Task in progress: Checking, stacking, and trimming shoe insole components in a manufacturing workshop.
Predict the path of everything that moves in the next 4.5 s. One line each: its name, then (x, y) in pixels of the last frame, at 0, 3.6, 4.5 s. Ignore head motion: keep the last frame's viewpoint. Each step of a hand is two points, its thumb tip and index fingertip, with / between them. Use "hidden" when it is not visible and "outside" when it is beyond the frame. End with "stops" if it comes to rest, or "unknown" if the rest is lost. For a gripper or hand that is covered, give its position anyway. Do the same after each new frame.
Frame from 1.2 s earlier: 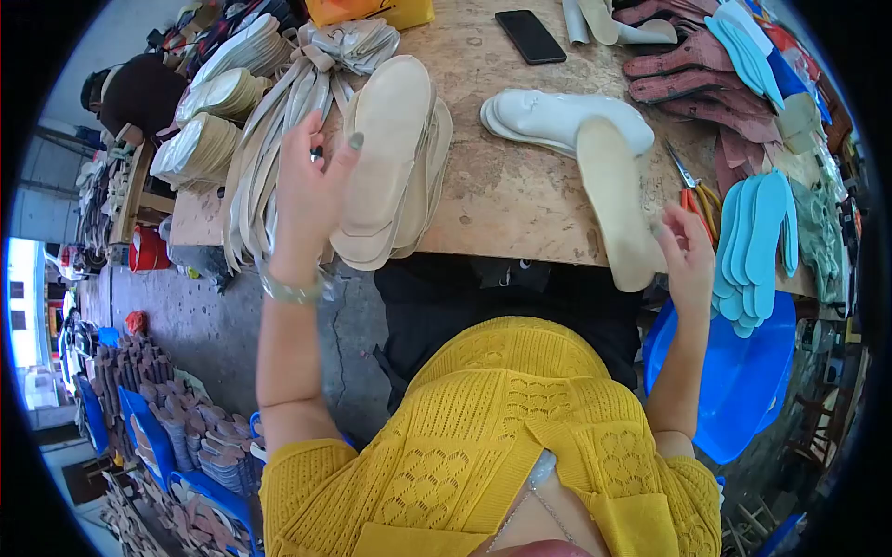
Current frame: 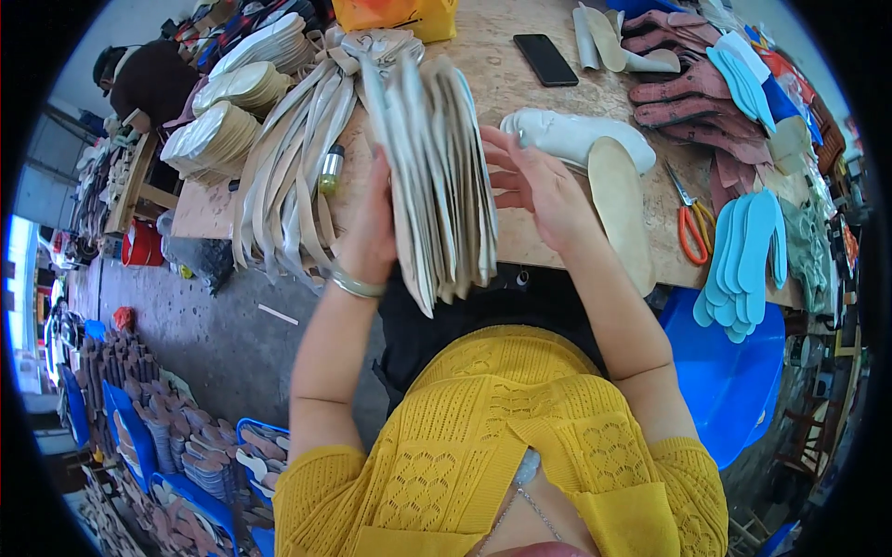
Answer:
stack of beige insoles: (435, 181) (449, 198) (454, 194)
left hand: (386, 148)/(434, 141) (432, 194)/(458, 169) unknown
right hand: (506, 148)/(481, 138) (506, 186)/(492, 144) (526, 181)/(500, 151)

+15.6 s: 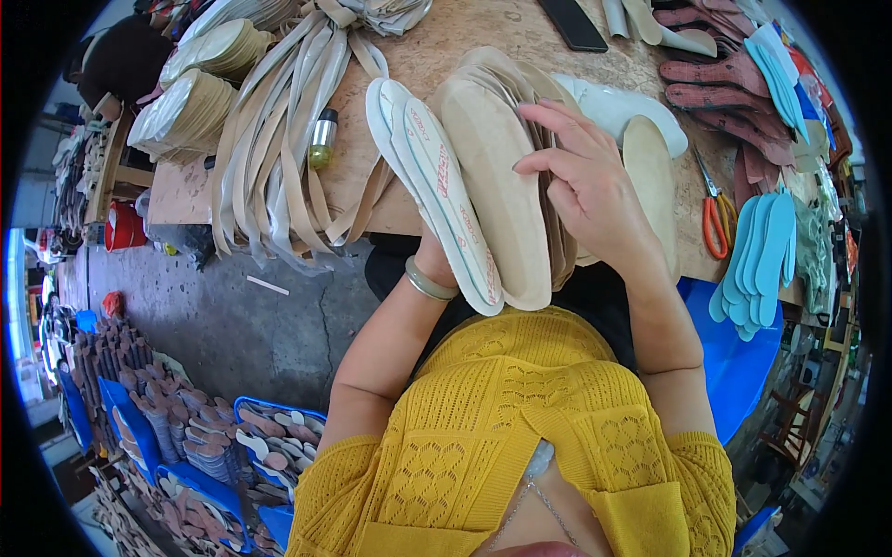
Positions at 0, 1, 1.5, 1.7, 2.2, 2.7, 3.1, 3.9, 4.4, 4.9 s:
stack of beige insoles: (488, 188) (495, 172) (497, 170) (501, 165) (510, 140) (585, 97) (547, 89) (516, 96) (528, 87) (512, 140)
right hand: (549, 178)/(530, 164) (516, 209)/(455, 194) (512, 197)/(484, 179) (510, 202)/(492, 179) (590, 178)/(585, 119) (576, 212)/(610, 91) (537, 185)/(616, 67) (534, 185)/(583, 80) (518, 173)/(563, 90) (547, 231)/(612, 99)

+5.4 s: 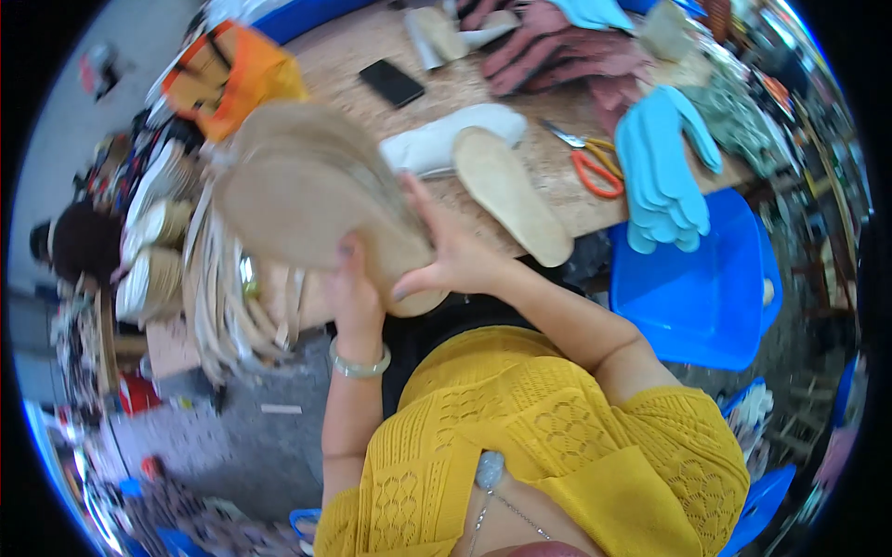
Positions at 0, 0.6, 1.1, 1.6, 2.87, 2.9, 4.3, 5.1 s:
stack of beige insoles: (328, 206) (374, 245) (401, 241) (408, 242) (408, 242) (408, 242) (414, 241) (401, 231)
left hand: (357, 242)/(351, 227) (324, 226)/(314, 213) (391, 201)/(386, 166) (378, 189)/(387, 149) (365, 169)/(363, 135) (362, 167)/(361, 134) (369, 256)/(376, 246) (385, 253)/(388, 246)
right hand: (393, 301)/(403, 174) (432, 287)/(440, 217) (409, 314)/(403, 301) (335, 308)/(354, 301) (356, 332)/(388, 330) (358, 333)/(390, 331) (429, 274)/(414, 229) (436, 271)/(426, 228)

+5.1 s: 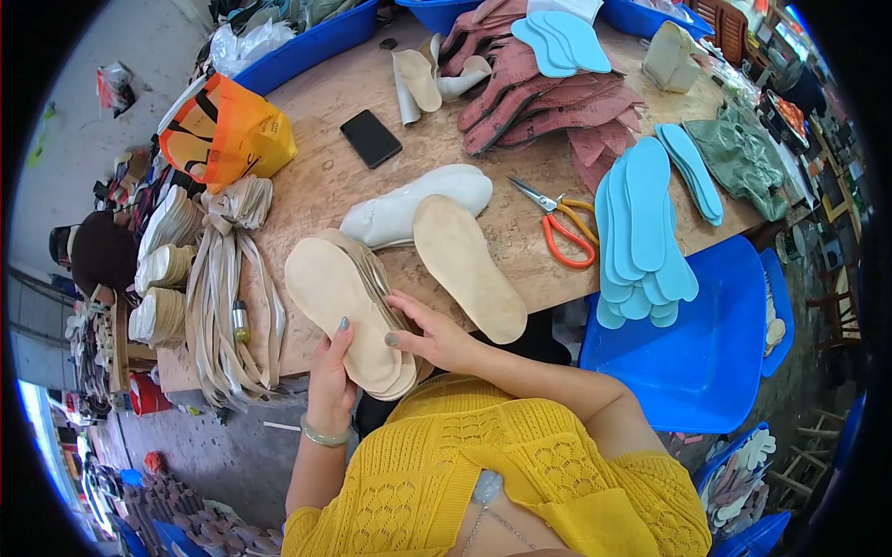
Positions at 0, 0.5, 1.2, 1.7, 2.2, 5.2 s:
stack of beige insoles: (351, 309) (350, 306) (337, 301) (340, 289) (397, 239) (292, 145)
single beige insole: (468, 267) (468, 267) (468, 267) (468, 267) (468, 267) (395, 300)
left hand: (345, 323)/(353, 311) (342, 324)/(348, 309) (323, 330)/(337, 313) (355, 346)/(362, 328) (415, 347)/(370, 288) (382, 292)/(385, 279)
right hand: (388, 343)/(387, 297) (385, 315)/(388, 297) (353, 330)/(364, 283) (363, 350)/(399, 260) (416, 275)/(435, 224) (420, 297)/(416, 258)

